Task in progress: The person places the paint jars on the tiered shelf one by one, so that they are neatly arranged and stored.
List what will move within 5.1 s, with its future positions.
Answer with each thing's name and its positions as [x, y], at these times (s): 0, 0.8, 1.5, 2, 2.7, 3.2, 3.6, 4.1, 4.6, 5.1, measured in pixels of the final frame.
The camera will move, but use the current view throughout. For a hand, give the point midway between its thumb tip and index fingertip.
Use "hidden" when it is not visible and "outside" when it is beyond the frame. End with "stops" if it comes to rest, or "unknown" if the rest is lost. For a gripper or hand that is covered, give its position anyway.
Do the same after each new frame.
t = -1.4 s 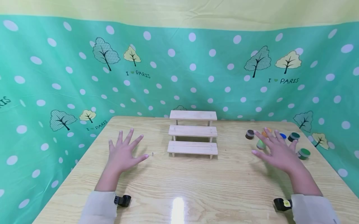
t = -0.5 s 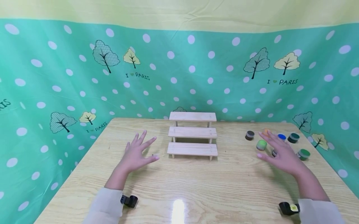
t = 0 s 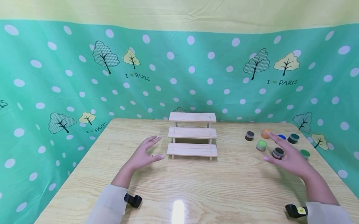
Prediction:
orange paint jar: hidden [288, 159] [288, 159] [288, 159] [288, 160] [279, 154] [270, 151] [255, 144] [239, 137] [226, 129]
left hand: [160, 147] [163, 148] [167, 150] stops
right hand: [266, 145] [282, 151] [291, 158] [290, 160] [288, 160] [280, 154] [271, 151] [255, 143] [239, 137] [226, 129]

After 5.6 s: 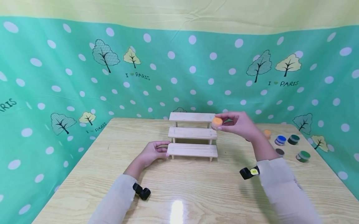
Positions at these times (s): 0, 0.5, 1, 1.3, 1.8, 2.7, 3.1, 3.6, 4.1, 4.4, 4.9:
orange paint jar: [217, 123] [204, 119] [192, 116] [186, 115] [181, 114] stops
right hand: [216, 123] [201, 119] [190, 116] [183, 114] [178, 113] [179, 113] [182, 113] [186, 118] [194, 122] [200, 125] [212, 128]

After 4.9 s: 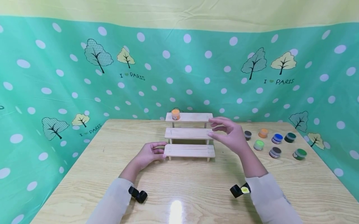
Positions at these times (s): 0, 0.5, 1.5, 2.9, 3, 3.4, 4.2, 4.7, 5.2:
dark brown paint jar: [275, 152] [275, 152] [275, 152] [275, 152] [275, 152] [275, 152] [275, 152] [274, 152] [267, 150]
right hand: [208, 128] [220, 129] [251, 132] [276, 147] [278, 148] [279, 151] [275, 152] [274, 151] [269, 149]

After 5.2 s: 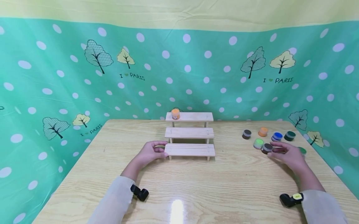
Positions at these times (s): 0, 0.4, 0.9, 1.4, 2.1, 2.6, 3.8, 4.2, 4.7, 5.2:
dark brown paint jar: [266, 149] [267, 148] [267, 144] [259, 141] [244, 137] [233, 134] [208, 121] [201, 117] [193, 115] [189, 114]
right hand: [269, 148] [266, 148] [266, 143] [259, 139] [243, 137] [232, 134] [205, 121] [198, 117] [189, 115] [186, 113]

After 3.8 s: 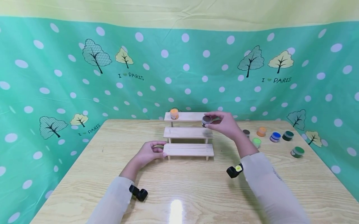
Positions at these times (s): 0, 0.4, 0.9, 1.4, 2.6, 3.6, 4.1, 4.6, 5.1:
dark brown paint jar: [206, 121] [200, 117] [192, 115] [188, 114] stops
right hand: [204, 120] [197, 116] [188, 115] [185, 113] [191, 110] [207, 121] [226, 124] [241, 128] [251, 132]

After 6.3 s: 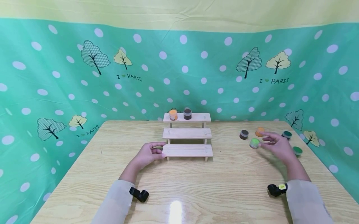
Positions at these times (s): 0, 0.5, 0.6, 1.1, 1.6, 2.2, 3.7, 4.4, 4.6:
light green paint jar: [255, 143] [254, 144] [255, 143] [255, 143] [254, 142] [249, 139] [224, 130] [215, 120] [213, 118]
right hand: [259, 138] [255, 143] [254, 143] [253, 142] [253, 140] [248, 138] [222, 130] [213, 120] [210, 118]

